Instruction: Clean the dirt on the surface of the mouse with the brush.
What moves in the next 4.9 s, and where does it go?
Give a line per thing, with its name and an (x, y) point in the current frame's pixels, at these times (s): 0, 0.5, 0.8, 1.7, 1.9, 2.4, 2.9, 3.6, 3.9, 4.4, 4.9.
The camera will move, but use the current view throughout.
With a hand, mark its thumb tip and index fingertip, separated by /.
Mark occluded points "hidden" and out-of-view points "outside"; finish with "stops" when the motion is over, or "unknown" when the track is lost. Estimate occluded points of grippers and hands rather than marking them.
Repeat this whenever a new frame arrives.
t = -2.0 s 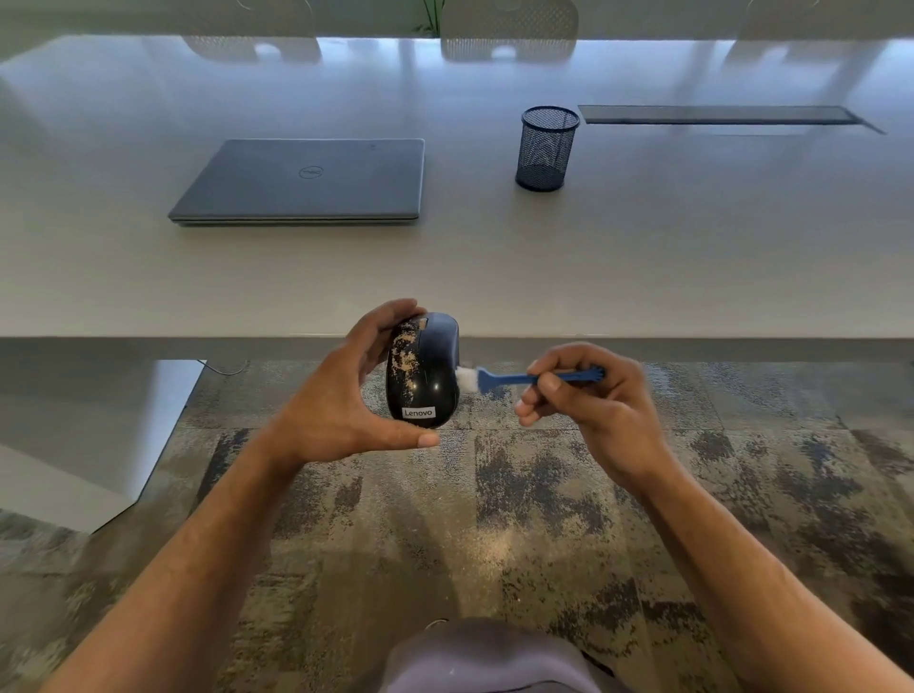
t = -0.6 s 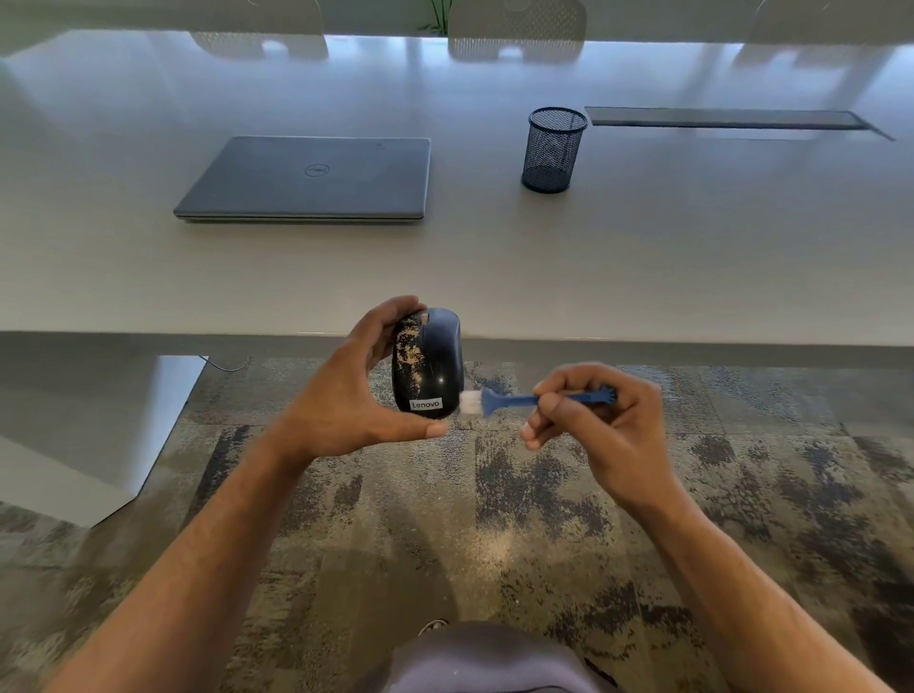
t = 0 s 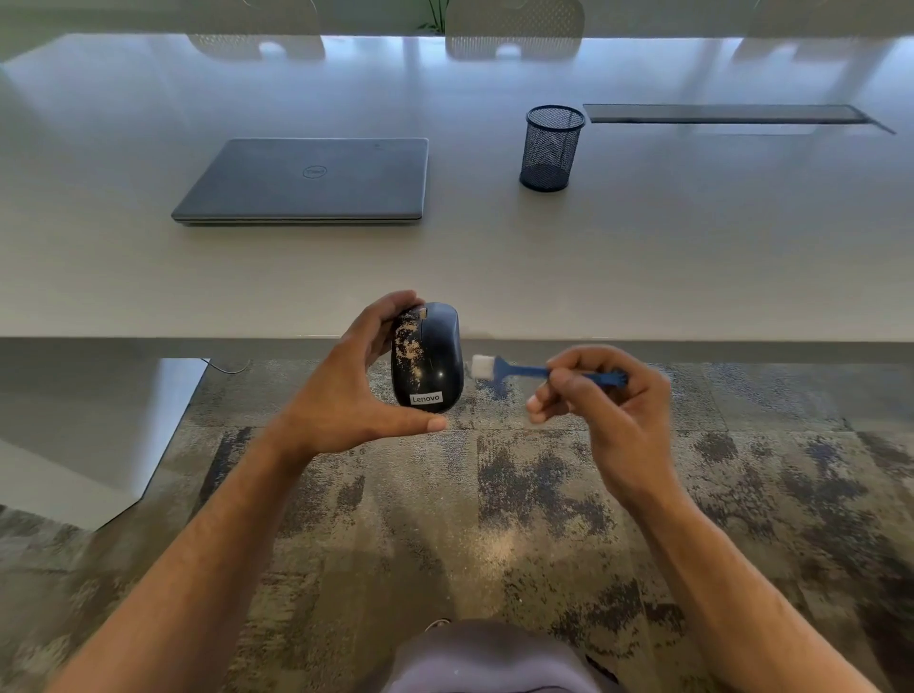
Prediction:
black Lenovo mouse: (427, 357) (422, 364) (435, 377) (459, 402) (465, 408) (476, 416) (468, 400) (463, 390) (452, 390) (461, 388) (455, 380)
small blue brush with white bristles: (548, 373) (534, 407) (537, 346) (540, 317) (544, 308) (530, 304) (541, 306) (537, 315) (539, 361) (520, 351) (517, 437)
left hand: (443, 431)/(421, 302) (437, 436)/(419, 309) (445, 452)/(432, 320) (470, 477)/(458, 342) (475, 481)/(462, 348) (485, 488)/(475, 352) (479, 471)/(463, 339) (476, 460)/(457, 332) (468, 459)/(445, 330) (477, 459)/(453, 329) (474, 452)/(445, 322)
right hand: (552, 375)/(543, 371) (542, 401)/(529, 394) (540, 346)/(532, 337) (541, 311)/(538, 312) (545, 304)/(541, 306) (533, 297)/(529, 300) (540, 307)/(536, 305) (545, 316)/(539, 313) (543, 362)/(537, 360) (524, 356)/(515, 351) (524, 438)/(516, 430)

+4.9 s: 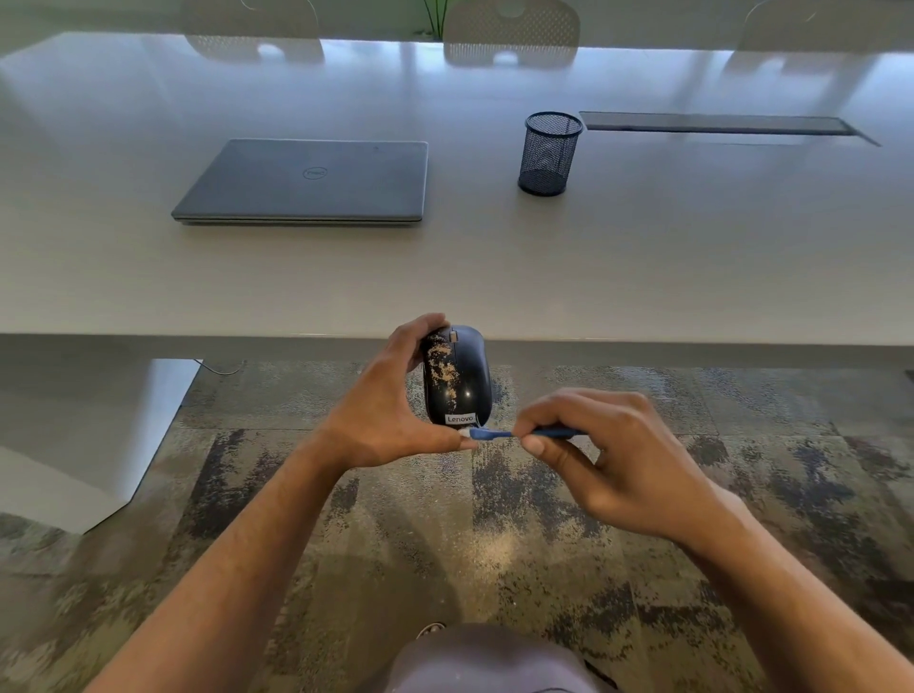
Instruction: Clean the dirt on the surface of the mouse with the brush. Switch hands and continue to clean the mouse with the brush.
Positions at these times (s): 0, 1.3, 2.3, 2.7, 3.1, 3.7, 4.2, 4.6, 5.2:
black Lenovo mouse: (457, 379) (465, 383) (494, 403) (492, 399) (490, 394) (477, 383) (476, 385) (471, 387) (489, 381)
small blue brush with white bristles: (520, 433) (576, 394) (489, 306) (456, 322) (441, 332) (425, 325) (425, 326) (420, 329) (395, 314)
left hand: (477, 449)/(447, 322) (483, 454)/(457, 323) (505, 469)/(474, 309) (503, 469)/(464, 305) (506, 464)/(464, 303) (495, 452)/(448, 299) (492, 454)/(449, 300) (487, 458)/(449, 306) (425, 339)/(422, 308)
right hand: (527, 434)/(519, 426) (582, 391)/(566, 390) (504, 299)/(499, 300) (472, 315)/(474, 315) (462, 327)/(457, 325) (495, 375)/(494, 323) (484, 414)/(489, 334) (487, 399)/(484, 335) (507, 393)/(504, 333)

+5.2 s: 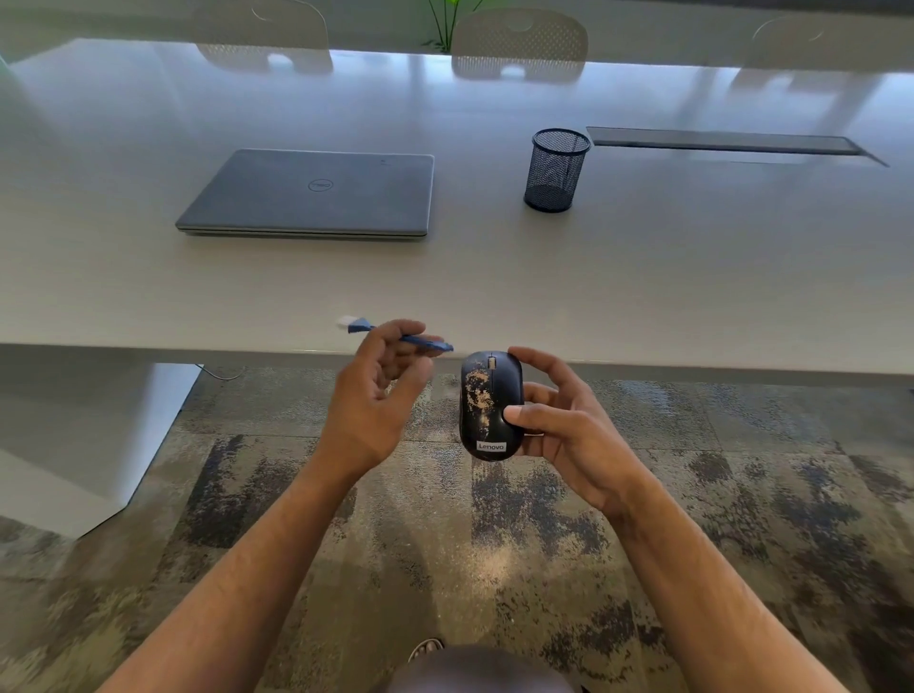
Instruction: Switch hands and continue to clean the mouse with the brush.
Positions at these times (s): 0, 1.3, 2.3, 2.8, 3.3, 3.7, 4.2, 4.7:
black Lenovo mouse: (491, 406) (501, 393) (509, 377) (499, 381) (505, 377) stops
small blue brush with white bristles: (397, 336) (436, 351) (409, 406) (455, 432) (482, 453) (442, 441) (498, 477) (531, 478)
left hand: (427, 362)/(425, 330) (445, 341)/(448, 323) (407, 408)/(402, 397) (453, 437)/(443, 418) (485, 461)/(474, 445) (440, 453)/(432, 441) (491, 474)/(495, 468) (525, 478)/(533, 474)
right hand: (510, 419)/(508, 356) (518, 409)/(516, 346) (526, 391)/(525, 336) (519, 397)/(519, 338) (520, 393)/(520, 336) (530, 390)/(530, 336) (526, 391)/(528, 339) (521, 392)/(526, 340)

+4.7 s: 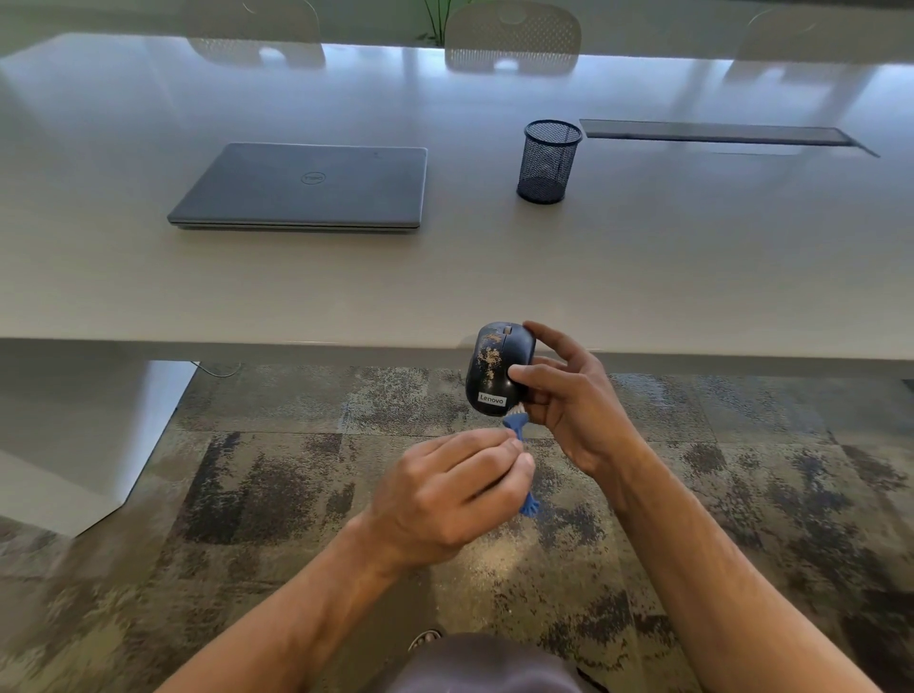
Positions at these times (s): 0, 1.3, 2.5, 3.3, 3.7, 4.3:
black Lenovo mouse: (500, 369) (512, 370) (493, 382) (494, 395) (491, 396) (488, 403)
small blue brush with white bristles: (523, 462) (467, 421) (449, 395) (417, 370) (451, 382) (453, 366)
left hand: (516, 462)/(524, 458) (460, 431)/(456, 413) (438, 384)/(435, 376) (409, 358)/(407, 358) (442, 365)/(439, 362) (444, 353)/(442, 351)
right hand: (513, 379)/(518, 329) (522, 381)/(529, 331) (510, 393)/(503, 338) (513, 407)/(504, 348) (509, 409)/(501, 351) (505, 415)/(500, 357)

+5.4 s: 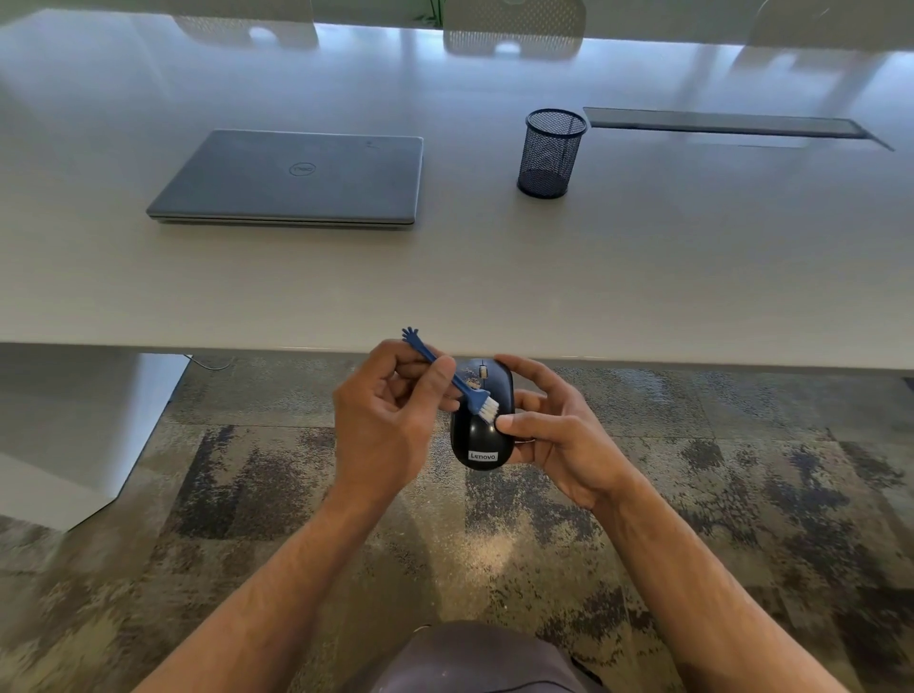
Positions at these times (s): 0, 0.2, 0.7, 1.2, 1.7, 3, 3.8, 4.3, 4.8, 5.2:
black Lenovo mouse: (483, 413) (486, 415) (480, 413) (480, 416) (483, 426) (491, 437) (492, 457) (494, 462) (496, 464) (495, 470)
small blue brush with white bristles: (450, 374) (417, 363) (440, 365) (439, 376) (419, 369) (450, 362) (434, 361) (424, 372) (433, 362) (447, 352)
left hand: (443, 360)/(441, 359) (411, 347)/(407, 348) (432, 351)/(428, 350) (434, 362)/(430, 360) (414, 352)/(414, 352) (444, 342)/(444, 340) (430, 341)/(430, 338) (413, 351)/(415, 350) (426, 341)/(428, 341) (445, 334)/(446, 331)
right hand: (498, 426)/(493, 363) (501, 429)/(496, 366) (495, 427)/(492, 364) (493, 430)/(492, 366) (499, 444)/(495, 374) (507, 458)/(501, 384) (510, 479)/(499, 398) (509, 486)/(502, 402) stops

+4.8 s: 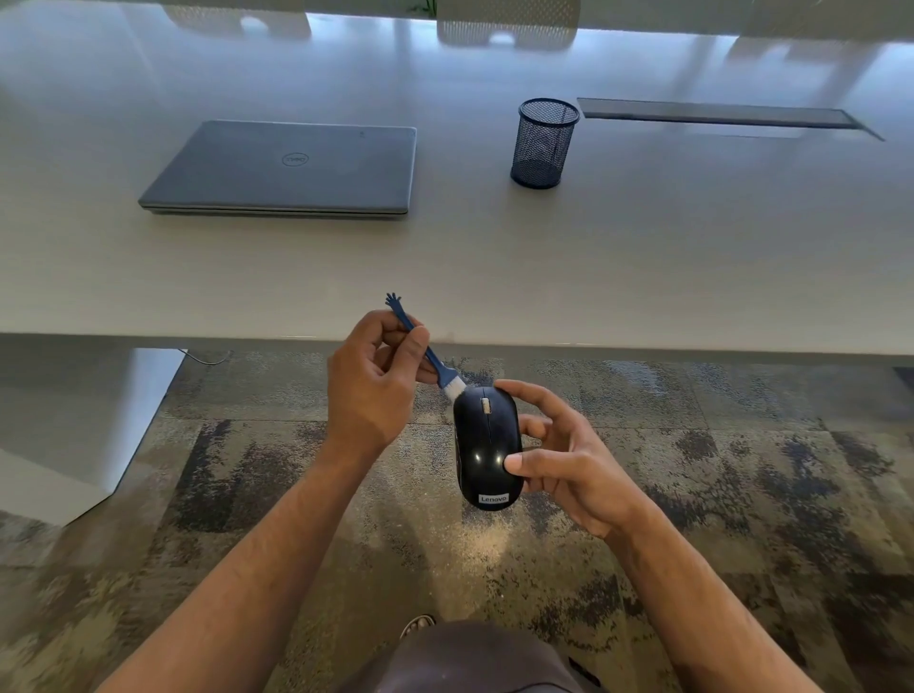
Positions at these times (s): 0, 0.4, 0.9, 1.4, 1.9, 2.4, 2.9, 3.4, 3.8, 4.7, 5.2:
black Lenovo mouse: (488, 447) (488, 454) (495, 451) (491, 449) (486, 453) (489, 453) (500, 439) (500, 439) (500, 444) (500, 441) (523, 416)
small blue brush with white bristles: (426, 347) (440, 338) (448, 334) (448, 329) (480, 340) (442, 341) (422, 337) (436, 336) (447, 334) (472, 333) (422, 331)
left hand: (419, 327)/(421, 326) (438, 320)/(439, 317) (446, 316)/(451, 312) (445, 311)/(448, 307) (483, 326)/(481, 321) (442, 325)/(440, 320) (418, 324)/(418, 319) (431, 321)/(431, 319) (443, 319)/(443, 313) (467, 322)/(469, 313) (413, 322)/(413, 316)
right hand: (505, 466)/(497, 389) (507, 471)/(493, 392) (514, 467)/(501, 389) (509, 467)/(495, 398) (502, 469)/(490, 405) (505, 469)/(490, 406) (516, 455)/(500, 394) (519, 456)/(501, 394) (518, 462)/(502, 397) (519, 453)/(502, 391) (545, 433)/(524, 375)

